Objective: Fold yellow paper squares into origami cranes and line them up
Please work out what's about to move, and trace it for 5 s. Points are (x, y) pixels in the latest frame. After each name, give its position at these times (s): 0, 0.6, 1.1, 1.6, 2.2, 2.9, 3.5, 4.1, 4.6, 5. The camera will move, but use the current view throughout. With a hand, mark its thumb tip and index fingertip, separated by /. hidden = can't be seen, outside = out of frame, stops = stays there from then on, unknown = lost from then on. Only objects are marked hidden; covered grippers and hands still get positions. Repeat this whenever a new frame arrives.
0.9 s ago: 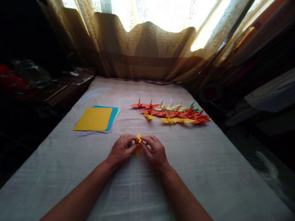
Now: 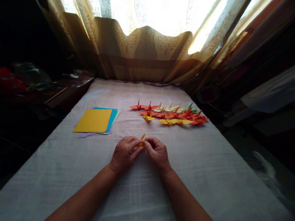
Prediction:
yellow origami crane: (142, 142) (140, 143) (142, 144) (141, 144) (142, 144) (143, 143) (141, 143) (139, 146) (136, 147) (135, 148)
left hand: (140, 146)/(142, 143) (139, 147)/(141, 143) (139, 144)/(141, 144) (140, 144)/(142, 144) (140, 145)/(143, 145) (140, 146)/(143, 145) (140, 145)/(141, 145) (140, 148)/(141, 143) (140, 145)/(136, 145) (139, 143)/(135, 143)
right hand: (145, 142)/(144, 143) (143, 144)/(140, 143) (145, 144)/(142, 142) (145, 145)/(141, 146) (145, 145)/(141, 147) (145, 145)/(144, 149) (143, 147)/(141, 148) (145, 148)/(142, 150) (142, 146)/(140, 147) (140, 147)/(138, 149)

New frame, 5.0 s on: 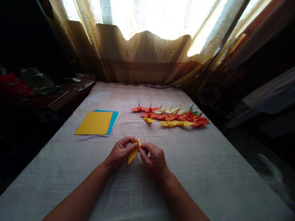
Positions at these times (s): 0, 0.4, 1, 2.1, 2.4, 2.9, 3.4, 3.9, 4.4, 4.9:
yellow origami crane: (136, 150) (136, 150) (136, 147) (137, 150) (137, 149) (136, 149) (141, 148) stops
left hand: (140, 145)/(136, 145) (139, 145)/(136, 147) (138, 144)/(137, 143) (140, 146)/(138, 146) (140, 146)/(138, 146) (139, 146)/(136, 147) (138, 146)/(139, 145) (134, 147)/(137, 146) stops
right hand: (141, 149)/(139, 151) (141, 149)/(140, 153) (141, 149)/(137, 149) (140, 147)/(141, 150) (140, 147)/(141, 151) (140, 148)/(140, 151) (145, 148)/(143, 148) stops

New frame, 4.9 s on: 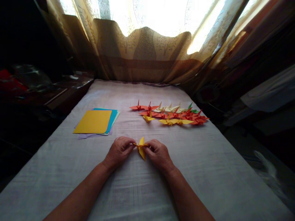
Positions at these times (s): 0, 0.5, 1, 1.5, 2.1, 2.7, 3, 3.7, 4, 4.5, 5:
yellow origami crane: (142, 147) (140, 144) (140, 143) (139, 143) (140, 143) (141, 137) (148, 132) (154, 133) stops
small yellow origami crane: (148, 118) (148, 118) (148, 118) (148, 118) (148, 118) (148, 118) (148, 118) (152, 117) (150, 118) (140, 117) (135, 110)
left hand: (133, 145)/(135, 144) (139, 148)/(136, 148) (136, 144)/(133, 150) (135, 144)/(129, 150) (135, 143)/(129, 148) (134, 136)/(131, 137) (138, 132)/(137, 130) (148, 120)/(147, 121) (146, 121)/(147, 118) (137, 119)/(136, 121) (132, 112)/(132, 113)
right hand: (146, 147)/(143, 147) (142, 148)/(141, 148) (143, 141)/(142, 143) (146, 141)/(148, 149) (147, 140)/(149, 148) (149, 136)/(149, 143) (155, 130)/(155, 138) (161, 131)/(161, 139) stops

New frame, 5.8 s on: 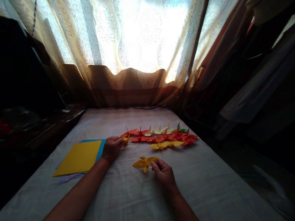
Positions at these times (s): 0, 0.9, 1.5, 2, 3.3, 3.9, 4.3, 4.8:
yellow origami crane: (145, 163) (143, 148) stops
left hand: (123, 141)/(123, 143) (123, 141)/(123, 139) (136, 153)/(138, 145) (136, 152)/(137, 152) (136, 149)/(138, 150) (136, 149)/(138, 149) (133, 152)/(135, 151) (100, 159)/(97, 156)
right hand: (152, 162)/(154, 170) (149, 146)/(149, 152) (147, 144)/(144, 150) (147, 150)/(145, 155) (145, 160)/(146, 169) stops

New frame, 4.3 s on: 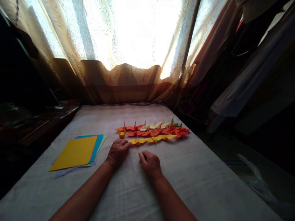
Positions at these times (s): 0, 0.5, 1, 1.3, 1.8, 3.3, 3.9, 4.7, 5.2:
yellow paper square: (76, 153) (76, 153) (76, 153) (74, 154) (74, 154) (116, 170) (117, 164) stops
left hand: (129, 146)/(131, 145) (96, 153)/(93, 150) (89, 162)/(87, 158) (85, 163)/(86, 162) (77, 162)/(80, 163) unknown
right hand: (140, 153)/(141, 160) (140, 154)/(141, 160) (140, 155)/(142, 160) (141, 156)/(142, 160) (141, 158)/(142, 162) (135, 171)/(129, 168) (136, 172)/(131, 169) (133, 160)/(133, 164) (132, 158)/(132, 158)

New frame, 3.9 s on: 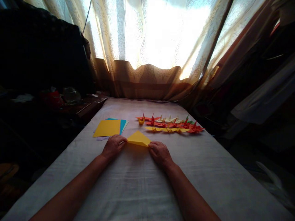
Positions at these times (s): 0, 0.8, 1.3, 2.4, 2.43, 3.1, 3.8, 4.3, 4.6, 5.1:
left hand: (125, 142)/(127, 143) (142, 156)/(145, 147) (142, 158)/(144, 146) (142, 158)/(143, 147) (142, 158)/(143, 147) (142, 158)/(143, 147) (134, 162)/(136, 150) (118, 163)/(124, 150) (120, 150)/(121, 149) (128, 149)/(129, 141)
right hand: (151, 150)/(147, 147) (150, 141)/(149, 144) (149, 140)/(148, 140) (148, 152)/(145, 148) (148, 152)/(145, 148) (152, 155)/(153, 147) (156, 155)/(155, 147) (156, 154)/(155, 147) (156, 154)/(155, 146) (155, 152)/(155, 144)

